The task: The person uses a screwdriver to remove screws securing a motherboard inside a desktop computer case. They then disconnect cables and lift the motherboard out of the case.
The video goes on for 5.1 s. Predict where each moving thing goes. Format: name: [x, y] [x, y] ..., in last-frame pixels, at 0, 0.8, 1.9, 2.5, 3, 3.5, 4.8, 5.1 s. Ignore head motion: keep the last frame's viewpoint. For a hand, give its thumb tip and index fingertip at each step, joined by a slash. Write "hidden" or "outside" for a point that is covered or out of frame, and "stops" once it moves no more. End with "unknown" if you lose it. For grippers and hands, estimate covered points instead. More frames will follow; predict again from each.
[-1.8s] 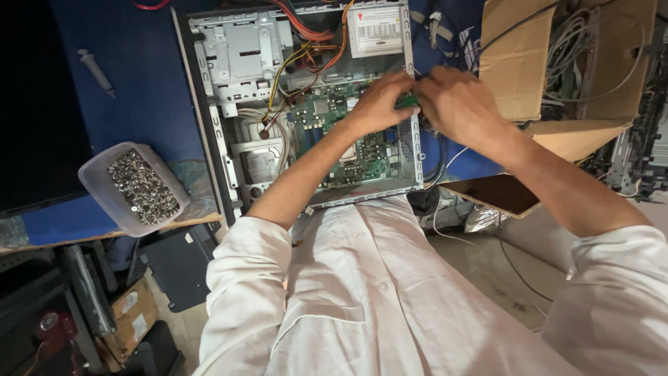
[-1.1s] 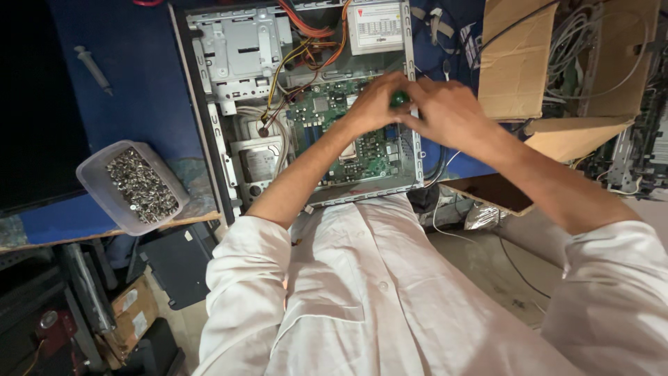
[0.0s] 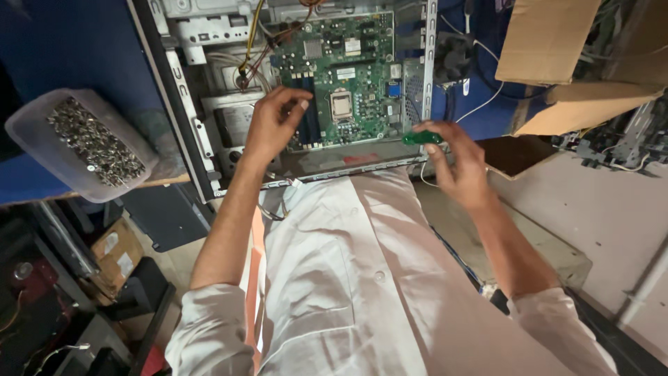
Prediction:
green-handled screwdriver: [415, 138] [423, 150] [418, 152] [418, 154] [427, 170] [427, 162] [409, 154] [412, 158]
left hand: [306, 106]/[309, 98] [305, 103]/[308, 96] [305, 104]/[308, 96] [305, 104]/[308, 97] [305, 105]/[308, 98] [305, 105]/[308, 96] [412, 168]/[424, 153] [405, 174]/[415, 163]
right hand: [429, 141]/[429, 126] [437, 158]/[442, 148] [426, 157]/[433, 147] [423, 163]/[434, 154] [420, 170]/[422, 169] [436, 143]/[431, 164] [422, 161]/[440, 149] [437, 164]/[427, 143]

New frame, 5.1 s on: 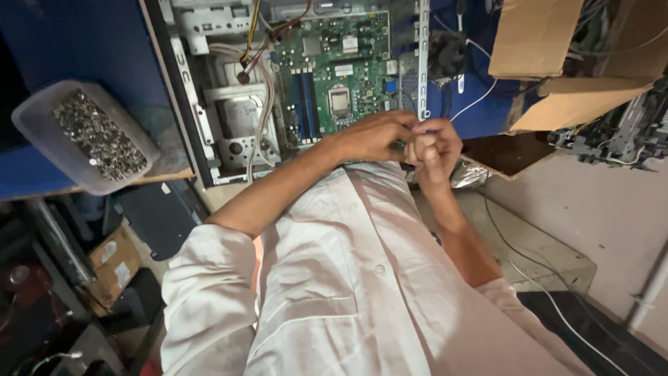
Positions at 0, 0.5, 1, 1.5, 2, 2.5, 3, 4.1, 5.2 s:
green-handled screwdriver: [411, 144] [412, 140] [418, 135] [412, 142] [407, 137] [410, 134] [418, 147] [492, 106] [579, 175]
left hand: [405, 162]/[414, 151] [412, 155]/[413, 138] [408, 151]/[414, 129] [407, 152]/[418, 141] [409, 153]/[421, 136] [396, 133]/[419, 123] [368, 98]/[389, 87] [371, 104]/[385, 98] [369, 136]/[364, 136]
right hand: [436, 145]/[425, 127] [428, 141]/[432, 137] [422, 138]/[423, 134] [422, 139]/[433, 136] [416, 151]/[418, 135] [421, 146]/[423, 135] [420, 149]/[419, 138] [540, 99]/[558, 98] [656, 181]/[632, 184]

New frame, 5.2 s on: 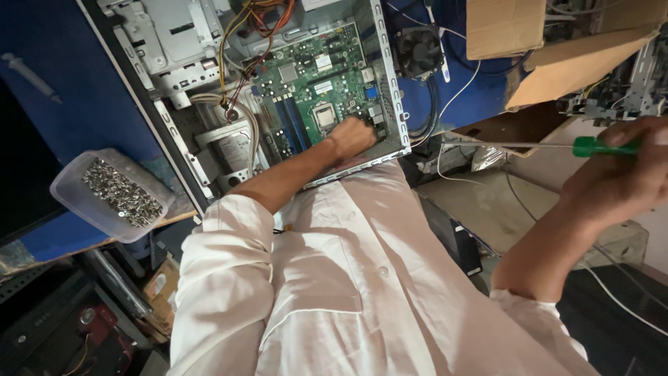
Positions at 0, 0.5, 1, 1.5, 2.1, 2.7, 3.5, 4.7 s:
green-handled screwdriver: [574, 147] [526, 114] [398, 31] [359, 141] [374, 150] [372, 152] [436, 155] [436, 170]
small silver screw: hidden hidden hidden [233, 102] [218, 117] [224, 145] [217, 124] hidden
left hand: [364, 141]/[359, 142] [300, 66]/[300, 49] [221, 91]/[223, 73] [219, 107]/[223, 87] [207, 128]/[198, 94] [205, 152]/[204, 130] [197, 128]/[194, 118] [203, 159]/[181, 137]
right hand: [657, 140]/[632, 147] [593, 89]/[604, 89] [421, 63]/[402, 57] [366, 165]/[351, 141] [363, 170]/[368, 147] [366, 163]/[374, 145] [453, 172]/[473, 149] [464, 185]/[477, 160]

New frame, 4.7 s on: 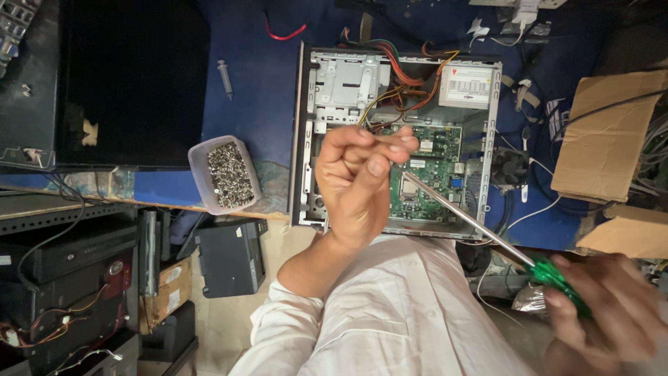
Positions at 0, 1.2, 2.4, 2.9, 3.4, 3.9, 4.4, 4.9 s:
green-handled screwdriver: [522, 258] [462, 195] [359, 205] [360, 204] [364, 211] [364, 211] [363, 210] [371, 208]
black CPU cooling fan: [509, 167] [509, 167] [507, 173] [524, 172] stops
left hand: [380, 162]/[370, 144] [378, 147]/[375, 140] [391, 195]/[391, 180] [389, 193]/[390, 179] [395, 198]/[396, 184] [395, 197]/[397, 184] [395, 197]/[397, 183] [402, 191]/[405, 177]
right hand: [545, 281]/[566, 261] [454, 215]/[464, 205] [478, 181]/[508, 148] [498, 182]/[527, 154] [479, 203]/[483, 195] [483, 198]/[485, 194] [508, 188]/[508, 184] [529, 176]/[536, 169]

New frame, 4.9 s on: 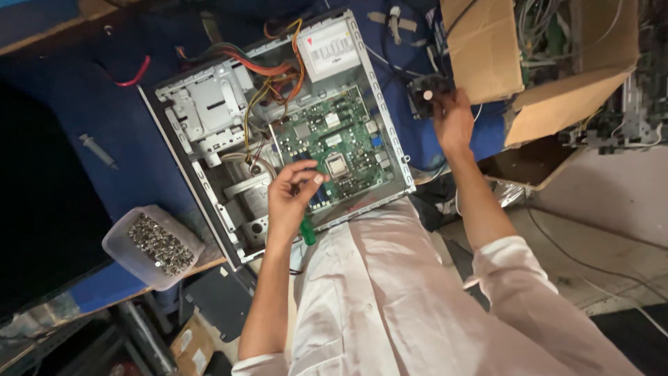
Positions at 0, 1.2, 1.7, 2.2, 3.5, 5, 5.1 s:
green-handled screwdriver: [300, 209] [313, 189] [259, 215] [273, 210] [259, 219] stops
left hand: [320, 178]/[317, 163] [330, 162]/[328, 140] [247, 186]/[253, 177] [261, 179]/[268, 172] [247, 193]/[255, 185] stops
right hand: [434, 99]/[437, 90] [386, 130]/[386, 123] [384, 105]/[384, 96] [352, 121]/[346, 117] [344, 103]/[336, 100] [343, 122]/[345, 117] [345, 105]/[350, 105]

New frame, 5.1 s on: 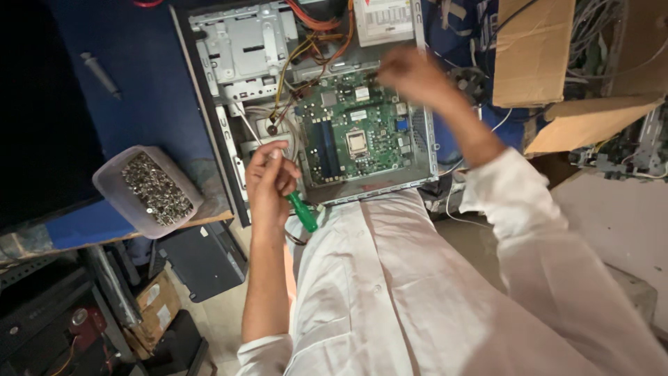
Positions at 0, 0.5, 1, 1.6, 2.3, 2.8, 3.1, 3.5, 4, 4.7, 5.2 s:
green-handled screwdriver: [284, 179] [300, 173] [290, 178] [299, 172] [283, 176] [286, 184] [284, 182] [296, 176] [281, 180] [271, 180] [273, 180]
left hand: [277, 152]/[284, 145] [299, 141]/[306, 136] [286, 146]/[293, 140] [297, 141]/[306, 136] [279, 146]/[287, 140] [280, 152]/[288, 146] [278, 150]/[287, 145] [294, 142]/[303, 139] [277, 146]/[285, 140] [263, 147]/[269, 141] [266, 146]/[274, 141]
right hand: [386, 81]/[389, 82] [422, 128]/[424, 128] [418, 109]/[417, 95] [331, 84]/[328, 81] [322, 82]/[320, 76] [320, 86]/[318, 78] [330, 97]/[326, 90] [456, 95]/[452, 90] [425, 100]/[425, 95] [337, 117]/[333, 110] [335, 117]/[334, 112]

